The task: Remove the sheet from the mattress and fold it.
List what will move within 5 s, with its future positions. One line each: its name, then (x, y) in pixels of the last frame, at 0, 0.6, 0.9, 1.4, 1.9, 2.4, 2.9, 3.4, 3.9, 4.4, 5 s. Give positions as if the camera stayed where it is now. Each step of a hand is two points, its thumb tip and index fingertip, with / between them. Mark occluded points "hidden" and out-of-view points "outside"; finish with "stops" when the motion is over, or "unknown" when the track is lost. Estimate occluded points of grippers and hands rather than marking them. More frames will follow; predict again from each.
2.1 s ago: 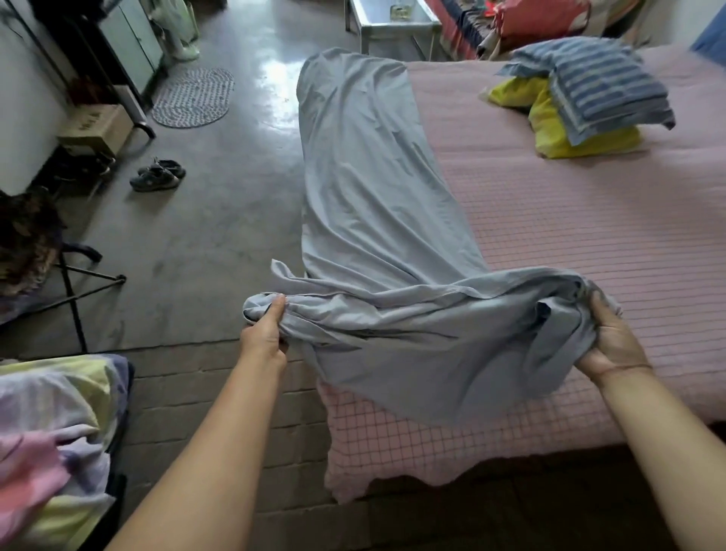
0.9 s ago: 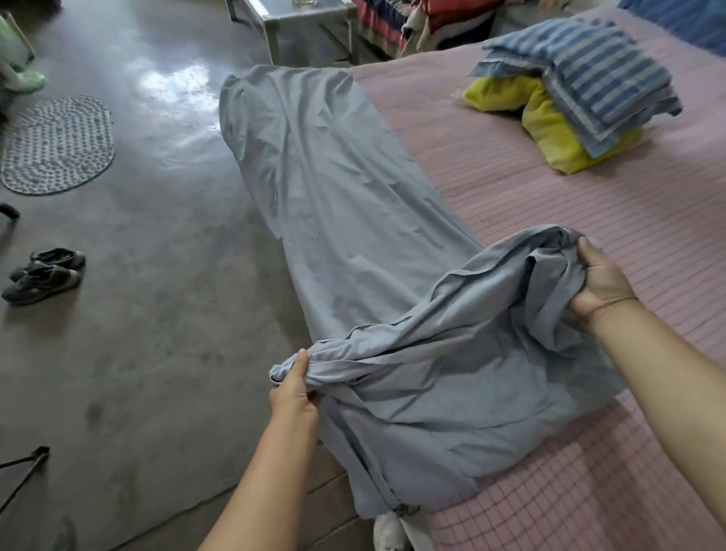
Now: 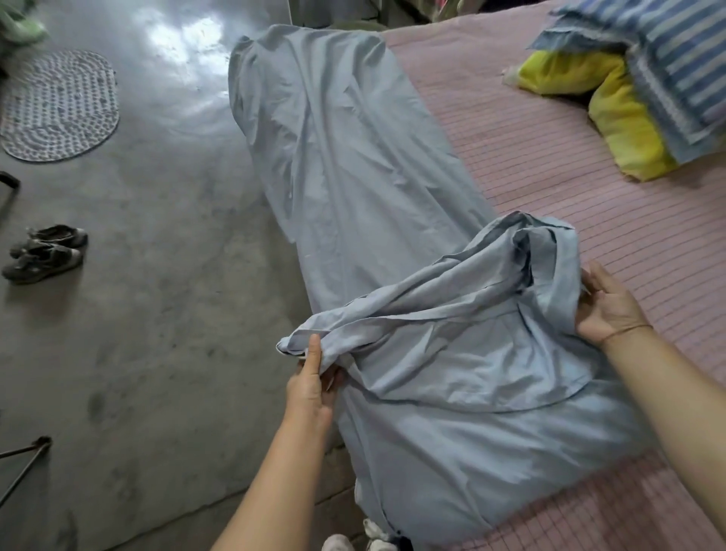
grey bed sheet: (414, 295) (420, 286) (420, 286) (423, 310) (400, 253) (376, 193) (356, 180) (368, 175) (368, 175) (369, 178) (328, 93)
left hand: (320, 334)/(327, 338) (413, 486)/(428, 493) (435, 535)/(451, 535) (395, 477)/(386, 455) (321, 332)/(327, 317) (260, 175)/(265, 173) (256, 123)/(265, 127) (288, 167)/(302, 177) (321, 279)/(334, 294) (294, 239)/(306, 248) (214, 61)/(220, 62)
right hand: (589, 255)/(581, 269) (712, 396)/(663, 389) outside/(671, 458) (650, 371)/(625, 362) (671, 245)/(639, 248) (555, 76)/(540, 103) (486, 68)/(460, 92) (478, 97)/(456, 131) (506, 190)/(483, 219) (488, 173)/(475, 182) outside/(422, 12)

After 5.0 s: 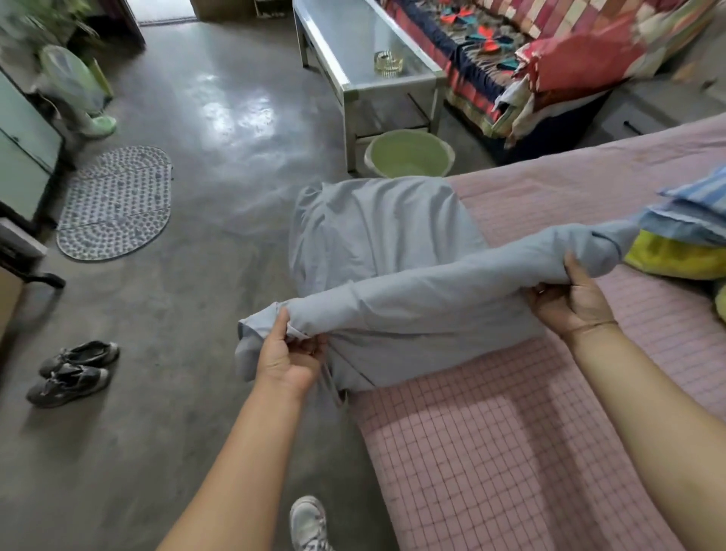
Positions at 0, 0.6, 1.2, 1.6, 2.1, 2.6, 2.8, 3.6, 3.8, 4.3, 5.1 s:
grey bed sheet: (408, 290) (387, 267) (395, 269) (395, 269) (388, 259) (347, 188) (342, 185) (346, 183) (346, 183) (352, 193) (335, 113)
left hand: (293, 304)/(301, 308) (296, 225)/(306, 229) (327, 297)/(347, 307) (335, 336)/(350, 351) (310, 275)/(320, 285) (277, 174)/(280, 176) (275, 167)/(279, 169) (306, 179)/(315, 190) (304, 175)/(316, 189) (290, 211)/(310, 226) (263, 100)/(283, 117)
right hand: (562, 240)/(542, 244) (475, 180)/(478, 210) (505, 249)/(491, 271) (516, 285)/(500, 314) (496, 246)/(491, 252) (442, 114)/(451, 129) (440, 122)/(432, 124) (427, 153)/(414, 167) (426, 151)/(416, 168) (422, 167)/(424, 199) (414, 100)/(412, 115)

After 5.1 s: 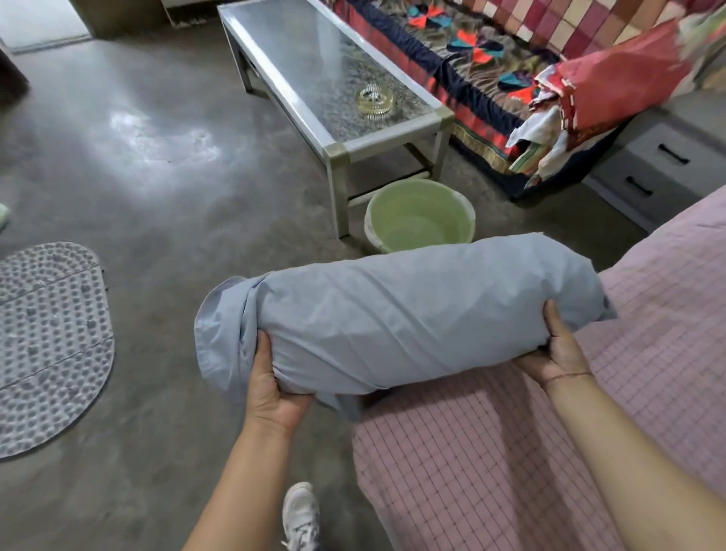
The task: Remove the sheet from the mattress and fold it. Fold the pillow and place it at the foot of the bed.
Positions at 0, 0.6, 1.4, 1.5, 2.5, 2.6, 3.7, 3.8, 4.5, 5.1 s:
grey bed sheet: (403, 318) (369, 195) (446, 110) (453, 99) (446, 113) (446, 114) (423, 220) (422, 224) (423, 214) (464, 140)
left hand: (270, 323)/(302, 321) (270, 176)/(299, 191) (363, 143)/(367, 169) (372, 127)/(374, 155) (430, 95)/(436, 115) (433, 104)/(434, 119) (409, 226)/(407, 216) (408, 228)/(405, 219) (415, 212)/(411, 202) (466, 130)/(462, 117)
right hand: (550, 294)/(527, 293) (495, 186)/(488, 196) (509, 84)/(505, 68) (502, 82)/(495, 62) (470, 84)/(460, 94) (469, 90)/(458, 98) (422, 223)/(442, 216) (421, 225)/(440, 219) (423, 218)/(444, 213) (482, 152)/(518, 152)

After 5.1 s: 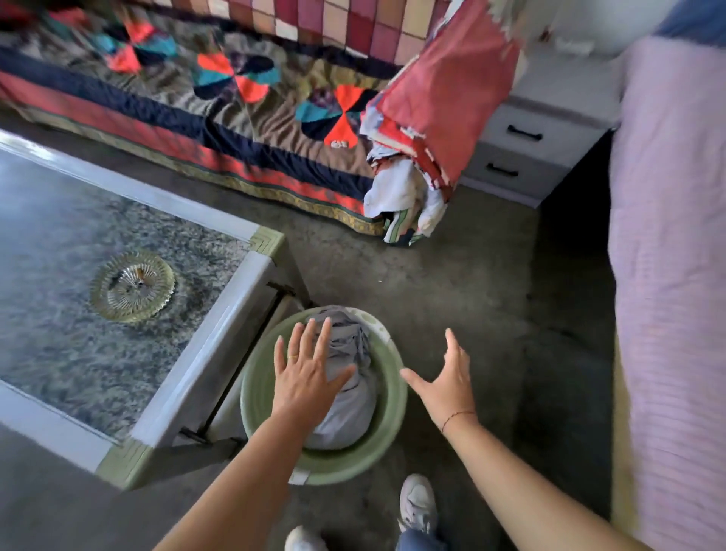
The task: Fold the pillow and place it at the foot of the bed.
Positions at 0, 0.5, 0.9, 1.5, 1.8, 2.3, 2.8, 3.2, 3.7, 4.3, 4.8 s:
left hand: (357, 362)/(326, 315) outside/(697, 310) outside outside outside outside outside outside outside outside outside
right hand: (400, 369)/(447, 328) outside outside outside outside outside unknown

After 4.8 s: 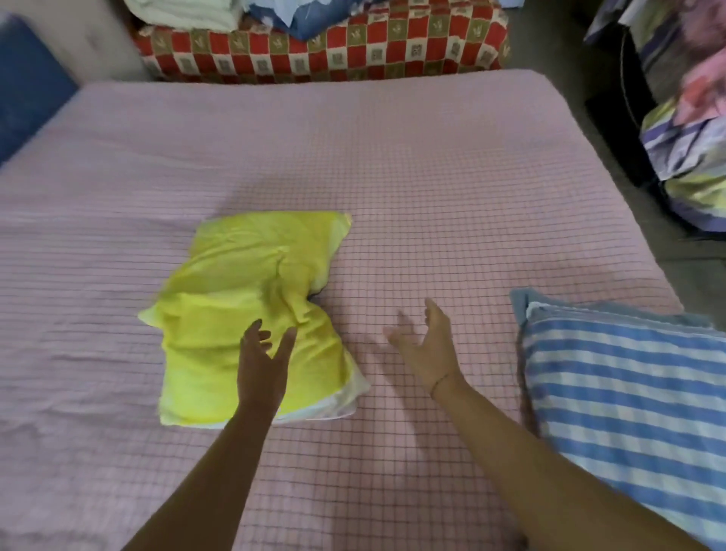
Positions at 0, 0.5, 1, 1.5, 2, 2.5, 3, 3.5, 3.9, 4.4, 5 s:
yellow pillow: (255, 318) (255, 318) (292, 344) (386, 374) (631, 423) (632, 447) (690, 523) outside outside outside hidden
left hand: (292, 330)/(262, 322) (190, 286)/(153, 285) (214, 295)/(210, 304) (316, 320)/(317, 317) (643, 376)/(638, 363) (657, 433)/(614, 416) outside/(660, 548) outside outside/(521, 528) outside outside
right hand: (384, 330)/(426, 298) (269, 292)/(309, 274) (263, 301)/(274, 292) (393, 334)/(401, 316) outside outside outside outside outside outside/(428, 465) outside

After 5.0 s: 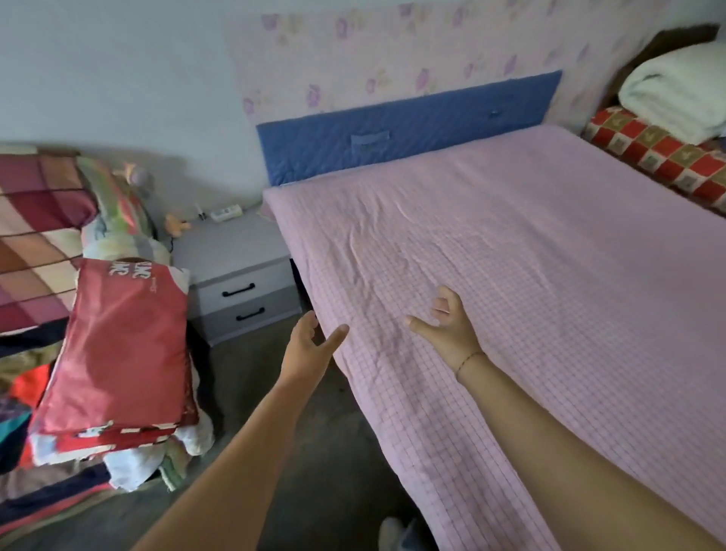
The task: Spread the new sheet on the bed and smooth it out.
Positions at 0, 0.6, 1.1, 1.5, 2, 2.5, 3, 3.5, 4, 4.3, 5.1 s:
red folded printed sheet: (119, 352) (119, 352) (119, 352) (119, 352) (124, 350) (120, 350) (111, 300) (224, 260) (369, 251) (416, 250) (445, 278)
left hand: (345, 322)/(311, 308) (205, 319)/(175, 326) (101, 325)/(76, 338) (75, 330)/(49, 345) (89, 334)/(66, 356) (88, 339)/(78, 353) (79, 291)/(71, 295) (198, 239)/(195, 241) (355, 218)/(360, 221) (411, 218)/(411, 214) (416, 264)/(411, 258)
right hand: (404, 315)/(436, 284) (258, 294)/(279, 268) (156, 292)/(186, 274) (129, 310)/(163, 297) (145, 326)/(174, 325) (146, 329)/(157, 329) (127, 285)/(149, 289) (247, 250)/(257, 250) (391, 245)/(406, 251) (446, 245)/(456, 250) (416, 263)/(441, 281)

